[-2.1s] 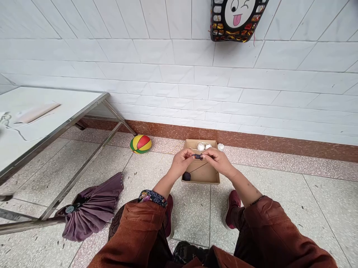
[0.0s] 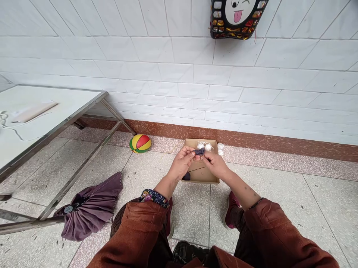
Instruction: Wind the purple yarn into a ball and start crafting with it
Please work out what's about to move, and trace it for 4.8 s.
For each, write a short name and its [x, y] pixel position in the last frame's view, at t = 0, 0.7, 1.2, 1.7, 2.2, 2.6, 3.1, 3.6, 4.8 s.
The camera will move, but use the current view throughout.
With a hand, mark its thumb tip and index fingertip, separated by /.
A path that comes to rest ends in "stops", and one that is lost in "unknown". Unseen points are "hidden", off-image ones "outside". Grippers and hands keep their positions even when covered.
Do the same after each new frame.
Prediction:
small purple yarn bundle: [200, 152] [200, 153] [192, 155] [198, 157] [204, 165] [198, 154] [199, 161] [194, 151] [200, 159]
left hand: [196, 153]/[194, 152] [201, 157]/[196, 158] [199, 157]/[194, 155] [201, 157]/[202, 159] [206, 166]/[206, 169] [199, 157]/[195, 154] [202, 163]/[200, 160] [195, 154]/[192, 151] [198, 162]/[198, 159]
right hand: [202, 157]/[198, 158] [203, 154]/[203, 160] [202, 158]/[202, 162] [202, 161]/[199, 162] [201, 159]/[200, 161] [203, 156]/[201, 157] [203, 158]/[201, 160] [197, 166]/[196, 169] [206, 155]/[203, 156]

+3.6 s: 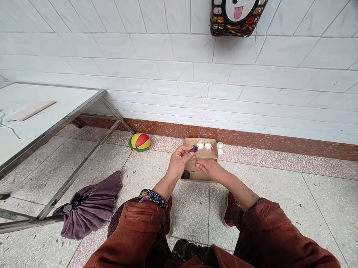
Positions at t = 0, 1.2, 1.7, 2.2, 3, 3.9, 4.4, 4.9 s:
small purple yarn bundle: [194, 150] [199, 158] [194, 151] [202, 160] [196, 160] [201, 162] [195, 160] [192, 155]
left hand: [195, 153]/[191, 150] [197, 161]/[197, 158] [195, 154]/[192, 151] [201, 163]/[199, 159] [197, 164]/[194, 160] [202, 165]/[201, 161] [198, 162]/[194, 159] [194, 158]/[191, 154]
right hand: [197, 165]/[195, 168] [206, 154]/[202, 155] [195, 165]/[193, 166] [206, 150]/[204, 153] [202, 154]/[200, 157] [204, 153]/[203, 156] [201, 156]/[200, 160] [197, 161]/[197, 165]

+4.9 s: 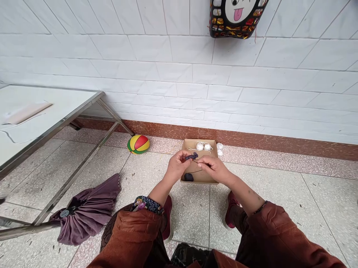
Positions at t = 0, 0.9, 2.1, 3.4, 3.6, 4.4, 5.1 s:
small purple yarn bundle: [192, 157] [192, 155] [203, 165] [193, 155] [198, 162] [195, 157] [194, 154]
left hand: [194, 160]/[191, 157] [192, 158]/[190, 155] [202, 168]/[199, 163] [193, 159]/[190, 156] [196, 165]/[196, 163] [192, 161]/[192, 159] [192, 157]/[190, 155]
right hand: [198, 164]/[197, 167] [197, 165]/[197, 168] [203, 156]/[201, 160] [194, 171]/[194, 175] [201, 161]/[199, 164] [197, 166]/[196, 169] [193, 168]/[192, 171]

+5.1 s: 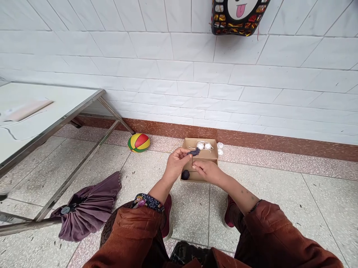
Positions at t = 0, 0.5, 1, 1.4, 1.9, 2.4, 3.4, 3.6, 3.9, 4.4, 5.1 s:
small purple yarn bundle: [194, 153] [198, 159] [192, 152] [201, 163] [194, 158] [197, 156] [196, 156] [195, 158] [202, 165] [194, 159] [194, 156]
left hand: [193, 156]/[190, 154] [195, 162]/[194, 160] [191, 155]/[188, 154] [198, 164]/[195, 161] [192, 159]/[190, 158] [194, 157]/[192, 155] [193, 157]/[191, 156] [192, 160]/[192, 159] [198, 165]/[196, 162] [190, 160]/[191, 159] [192, 157]/[189, 156]
right hand: [193, 167]/[193, 170] [211, 147]/[208, 151] [193, 171]/[195, 176] [206, 151]/[205, 156] [198, 164]/[197, 167] [196, 164]/[195, 169] [194, 167]/[194, 171] [200, 161]/[198, 164] [202, 156]/[200, 160] [197, 163]/[195, 166] [193, 168]/[193, 172]

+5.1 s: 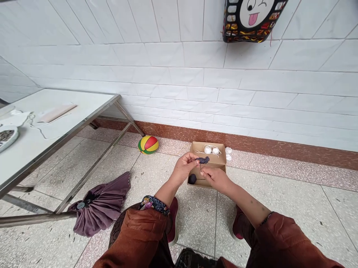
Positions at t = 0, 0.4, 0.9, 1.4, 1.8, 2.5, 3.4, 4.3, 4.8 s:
small purple yarn bundle: [203, 160] [207, 172] [201, 167] [203, 174] [204, 195] [201, 227] outside outside outside
left hand: [201, 161]/[198, 160] [203, 171]/[201, 168] [198, 167]/[197, 166] [197, 173]/[198, 173] [207, 202]/[203, 194] [206, 242]/[201, 219] outside/[189, 267] outside outside
right hand: [201, 172]/[201, 177] [208, 160]/[207, 165] [205, 164]/[203, 168] [204, 167]/[204, 173] [207, 188]/[206, 191] [205, 261]/[202, 256] outside [203, 267]/outside outside

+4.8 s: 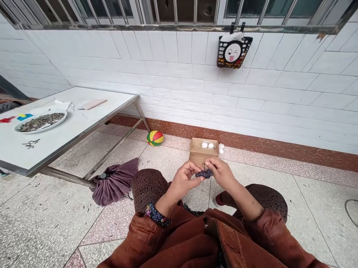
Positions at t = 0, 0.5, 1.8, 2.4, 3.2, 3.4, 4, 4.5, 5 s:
small purple yarn bundle: [204, 174] [200, 170] [204, 170] [200, 166] [192, 160] [190, 162] [193, 157] [205, 165] [198, 166]
left hand: [204, 178]/[199, 172] [201, 174]/[197, 166] [203, 174]/[198, 165] [200, 171]/[192, 163] [192, 164]/[185, 157] [191, 166]/[189, 159] [192, 161]/[185, 156] [204, 168]/[202, 156] [201, 171]/[200, 164]
right hand: [206, 163]/[203, 167] [204, 164]/[202, 168] [204, 165]/[202, 170] [200, 163]/[200, 168] [194, 181]/[195, 186] [193, 182]/[194, 185] [196, 176]/[195, 180] [208, 153]/[206, 158] [203, 171]/[200, 173]

